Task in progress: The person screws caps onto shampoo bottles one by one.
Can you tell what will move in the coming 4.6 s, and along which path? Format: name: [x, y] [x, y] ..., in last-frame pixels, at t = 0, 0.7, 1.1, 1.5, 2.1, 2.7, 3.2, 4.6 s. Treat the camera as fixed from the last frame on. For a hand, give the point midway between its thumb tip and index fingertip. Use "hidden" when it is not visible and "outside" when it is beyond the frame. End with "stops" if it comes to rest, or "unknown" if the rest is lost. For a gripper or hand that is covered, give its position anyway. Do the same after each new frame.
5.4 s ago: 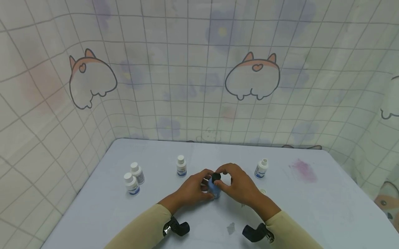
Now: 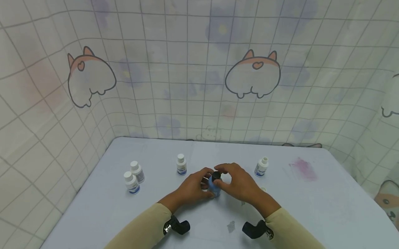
blue bottle: [214, 187] [214, 187] [214, 187] [214, 187] [214, 187] [215, 185] [215, 177] [215, 170]
black bottle cap: [216, 175] [216, 175] [217, 175] [216, 175] [216, 176] [217, 174] [217, 167] [217, 160]
left hand: [214, 182] [214, 182] [214, 181] [214, 181] [214, 181] [214, 180] [214, 173] [213, 163]
right hand: [214, 174] [214, 175] [214, 174] [214, 175] [214, 174] [218, 173] [223, 173] [242, 176]

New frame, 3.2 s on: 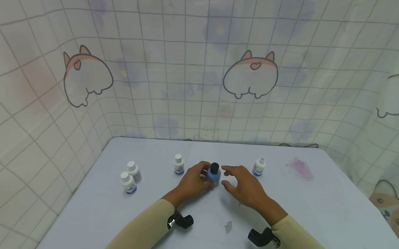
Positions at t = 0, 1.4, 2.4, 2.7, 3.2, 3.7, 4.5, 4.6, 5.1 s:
left hand: [212, 173] [211, 163] [231, 176] [235, 178] [239, 175] [241, 171] [247, 168] [247, 168] [250, 168]
right hand: [221, 173] [239, 176] [252, 179] [253, 181] [254, 184] [255, 186] stops

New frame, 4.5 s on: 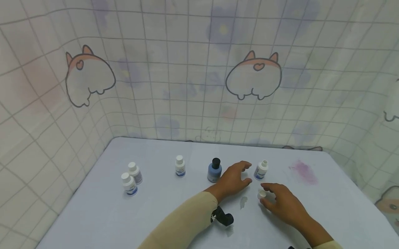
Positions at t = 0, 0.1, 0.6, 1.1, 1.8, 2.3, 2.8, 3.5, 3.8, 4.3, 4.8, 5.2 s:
white bottle with blue label: [261, 170] [261, 170] [261, 170] [261, 170] [262, 169] [262, 169] [262, 169] [260, 170] [259, 171] [261, 177] [255, 182] [253, 188]
left hand: [249, 170] [249, 170] [252, 170] [255, 170] [257, 166] [258, 166] [259, 166] [258, 168] [257, 170] [259, 175] [254, 180] [251, 187]

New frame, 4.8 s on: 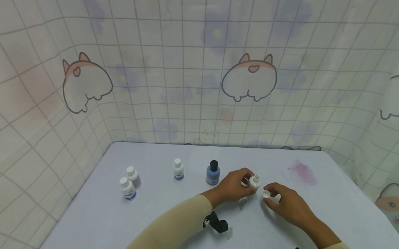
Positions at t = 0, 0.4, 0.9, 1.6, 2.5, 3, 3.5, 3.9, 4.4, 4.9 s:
white bottle with blue label: [254, 183] [251, 189] [247, 196] stops
white bottle cap: [266, 194] [265, 195] [263, 198] [260, 194] [258, 190] [253, 189] stops
left hand: [253, 181] [250, 188] [247, 194] stops
right hand: [261, 192] [260, 193] [258, 195] [256, 192] [252, 188] [247, 187] [245, 188] [244, 189] [247, 187] [247, 186]

